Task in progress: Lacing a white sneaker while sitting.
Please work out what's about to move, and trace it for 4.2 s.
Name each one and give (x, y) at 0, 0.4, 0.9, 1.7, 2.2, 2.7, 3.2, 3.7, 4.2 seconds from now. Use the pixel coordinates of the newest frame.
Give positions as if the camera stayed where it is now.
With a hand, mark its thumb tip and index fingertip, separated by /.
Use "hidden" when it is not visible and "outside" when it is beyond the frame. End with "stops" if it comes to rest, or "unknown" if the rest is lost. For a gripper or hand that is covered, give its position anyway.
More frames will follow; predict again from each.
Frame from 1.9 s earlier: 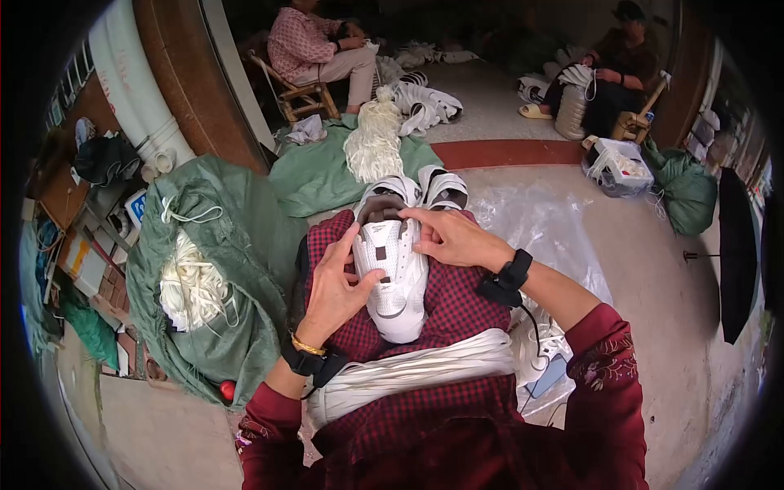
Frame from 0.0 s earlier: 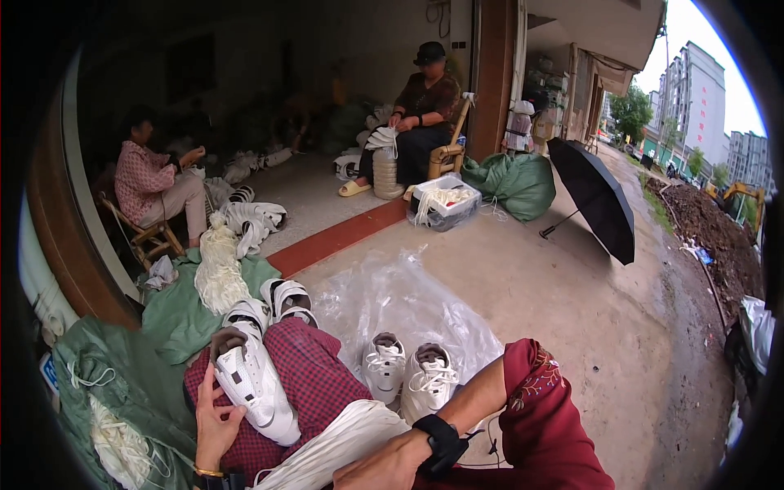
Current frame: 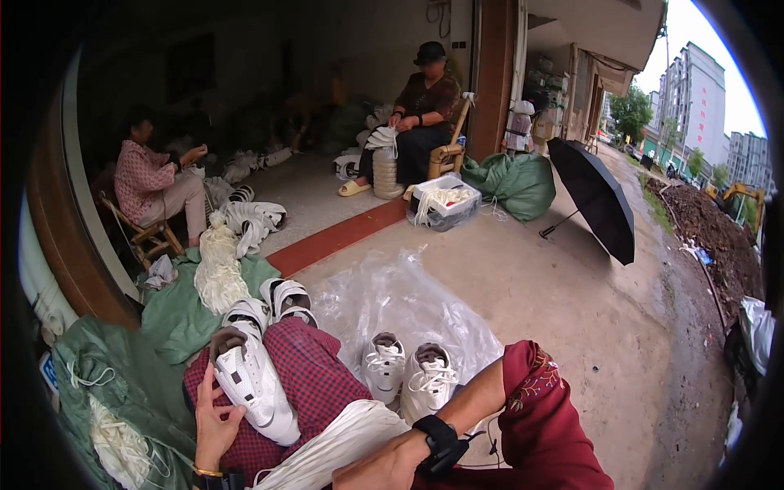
white shoelace: hidden hidden hidden (298, 448) (238, 392) (238, 351) (250, 377) (320, 371) (262, 414)
left hand: (243, 412)/(211, 363) (241, 415)/(209, 364) (238, 399)/(217, 363) (270, 462)/(268, 461) (224, 406)/(231, 416) (122, 408)/(137, 425) (148, 409)/(159, 427) (236, 416)/(238, 429) (244, 408)/(251, 421)
right hand: outside (319, 365)/(291, 266) (294, 353)/(278, 335) (311, 426)/(312, 424) (261, 372)/(280, 399) (349, 291)/(358, 304) (367, 302)/(362, 306) (242, 415)/(252, 429) (273, 408)/(278, 418)

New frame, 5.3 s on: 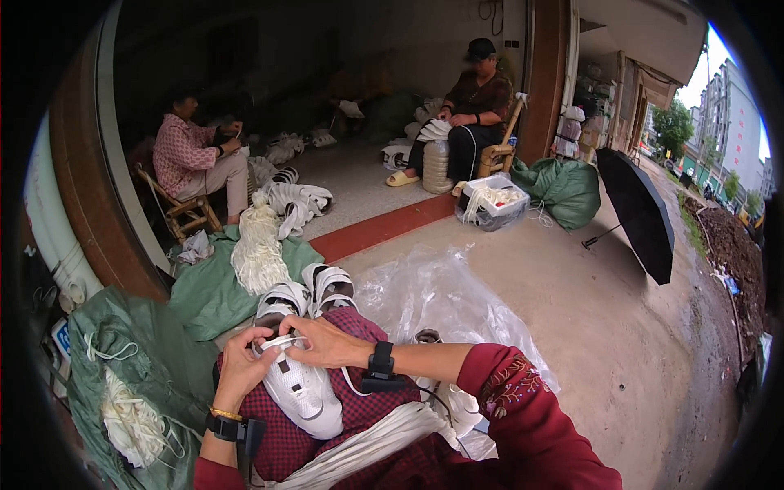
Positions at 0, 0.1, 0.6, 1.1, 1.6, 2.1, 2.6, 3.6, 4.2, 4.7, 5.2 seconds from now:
white shoelace: (279, 343) (282, 340) (282, 347) (362, 390) (363, 394) (365, 392) (361, 395) (350, 400) (359, 396) stops
left hand: (277, 352)/(271, 337) (283, 351)/(276, 335) (274, 358)/(270, 339) (266, 383)/(261, 364) (275, 391)/(277, 386) (282, 391)/(280, 390) (282, 391)/(279, 390) (272, 402)/(266, 400) (282, 400)/(276, 399) stops
right hand: (291, 354)/(288, 332) (294, 351)/(291, 329) (293, 355)/(288, 334) (325, 348)/(322, 353) (331, 371)/(332, 373) (318, 371)/(318, 367) (311, 373)/(310, 370) (312, 371)/(318, 371) (311, 368)/(316, 370) (314, 378)/(318, 379) (315, 380)/(319, 381)

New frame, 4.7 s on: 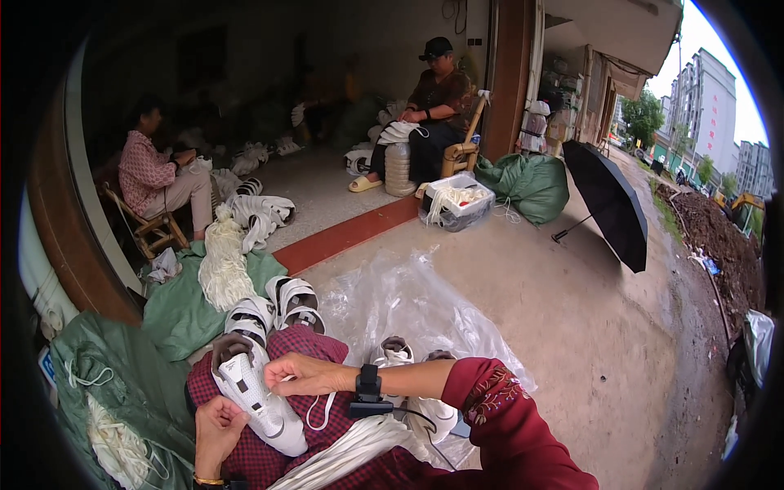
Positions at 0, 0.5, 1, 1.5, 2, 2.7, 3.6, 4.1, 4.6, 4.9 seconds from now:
left hand: (246, 415)/(240, 414) (251, 415)/(244, 416) (242, 415)/(235, 414) (248, 411)/(242, 401) (265, 415)/(262, 400) (264, 419)/(260, 405) (269, 426)/(265, 403) (271, 421)/(268, 397) stops

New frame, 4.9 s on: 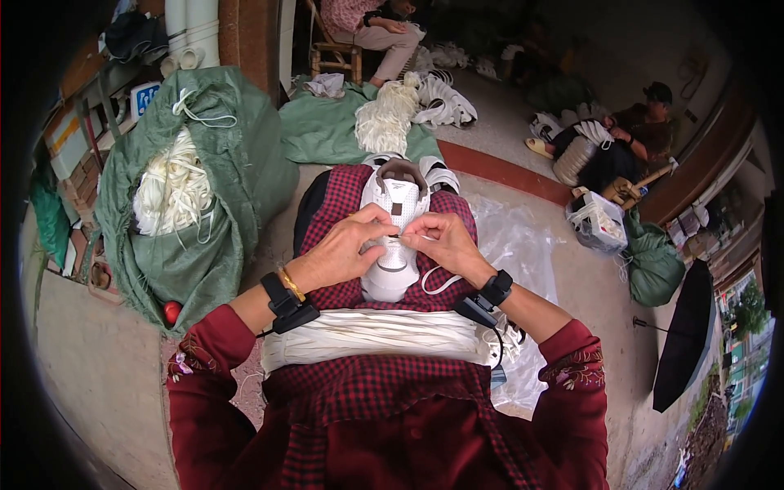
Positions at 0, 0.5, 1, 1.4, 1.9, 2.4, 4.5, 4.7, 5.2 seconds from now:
white shoelace: (435, 281) (403, 238) (400, 237) (366, 229) (352, 231) (380, 236) (438, 248) (408, 239) (382, 236)
left hand: (378, 251)/(396, 233) (378, 242)/(383, 229) (383, 239)/(385, 230) (273, 215)/(275, 212) (134, 189)/(129, 181) (369, 249)/(369, 224) (64, 181)/(65, 166) (173, 130)/(178, 115) (341, 200)/(343, 193)
right hand: (403, 241)/(404, 239) (404, 242)/(403, 232) (404, 240)/(401, 230) (408, 249)/(410, 232) (429, 246)/(430, 233) (402, 239)/(408, 229) (619, 291)/(617, 282) (554, 234)/(548, 225) (401, 211)/(399, 206)

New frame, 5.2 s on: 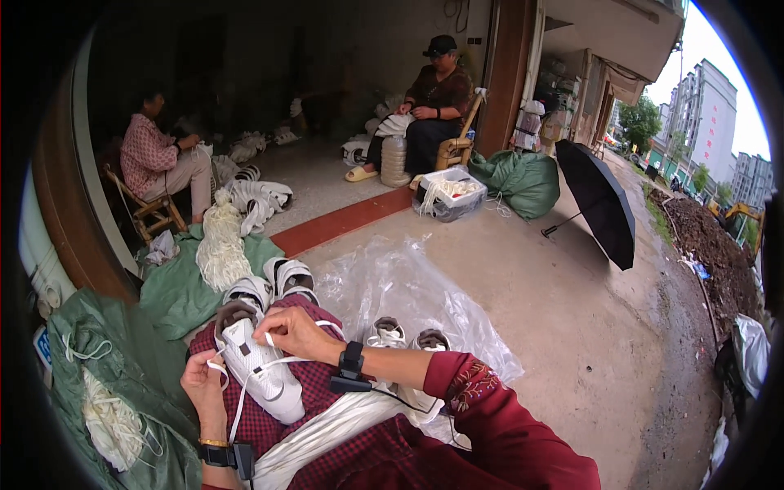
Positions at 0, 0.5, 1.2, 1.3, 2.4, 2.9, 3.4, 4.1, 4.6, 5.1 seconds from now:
white sneaker: (257, 364) (257, 364) (261, 362) (262, 361) (270, 373) (263, 371) (255, 368) (268, 373) (268, 372) (256, 368)
white shoelace: (265, 366) (271, 367) (268, 366) (269, 365) (254, 383) (261, 366) (258, 365) (271, 369) (268, 364) (263, 371)
left hand: (217, 358)/(215, 352) (248, 376)/(246, 372) (249, 377)/(248, 372) (249, 377)/(248, 372) (245, 385)/(249, 368) (239, 389)/(239, 372) (234, 379)/(231, 365) (241, 373)/(238, 370) (241, 346)/(238, 350) (225, 340)/(228, 332)
right hand: (262, 338)/(258, 335) (291, 350)/(293, 344) (287, 355)/(286, 351) (287, 356)/(286, 351) (282, 358)/(268, 352) (277, 360)/(267, 356) (272, 356)/(265, 353) (266, 358)/(268, 351) (241, 329)/(248, 327) (243, 338)/(244, 335)

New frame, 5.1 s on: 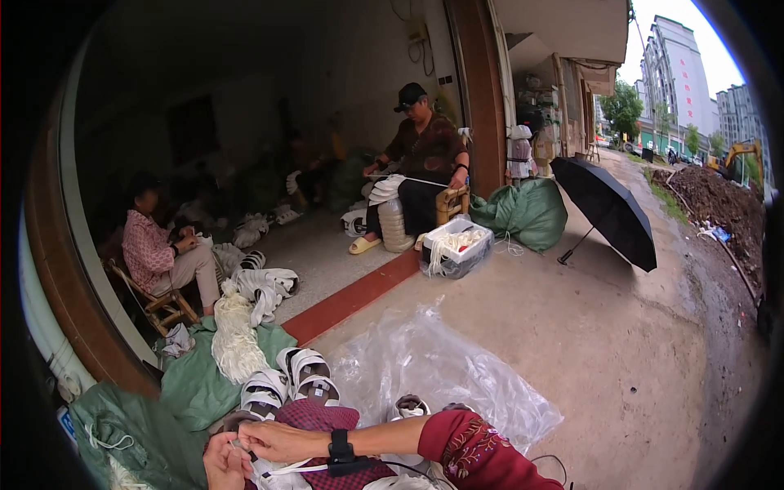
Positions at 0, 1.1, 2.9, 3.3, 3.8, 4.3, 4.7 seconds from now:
white sneaker: (270, 468) (281, 470) (283, 460) (283, 460) (282, 463) (275, 455) (276, 460)
white shoelace: (276, 472) (284, 467) (219, 454) (227, 430) (263, 459) (244, 426) (222, 410)
left hand: (235, 446)/(237, 437) (250, 449)/(257, 449) unknown
right hand: (251, 445)/(251, 441) (256, 446)/(258, 445) (224, 445)/(218, 437) (242, 401)/(250, 412) (236, 411)/(247, 421) (194, 391)/(209, 396) (147, 358)/(168, 371)

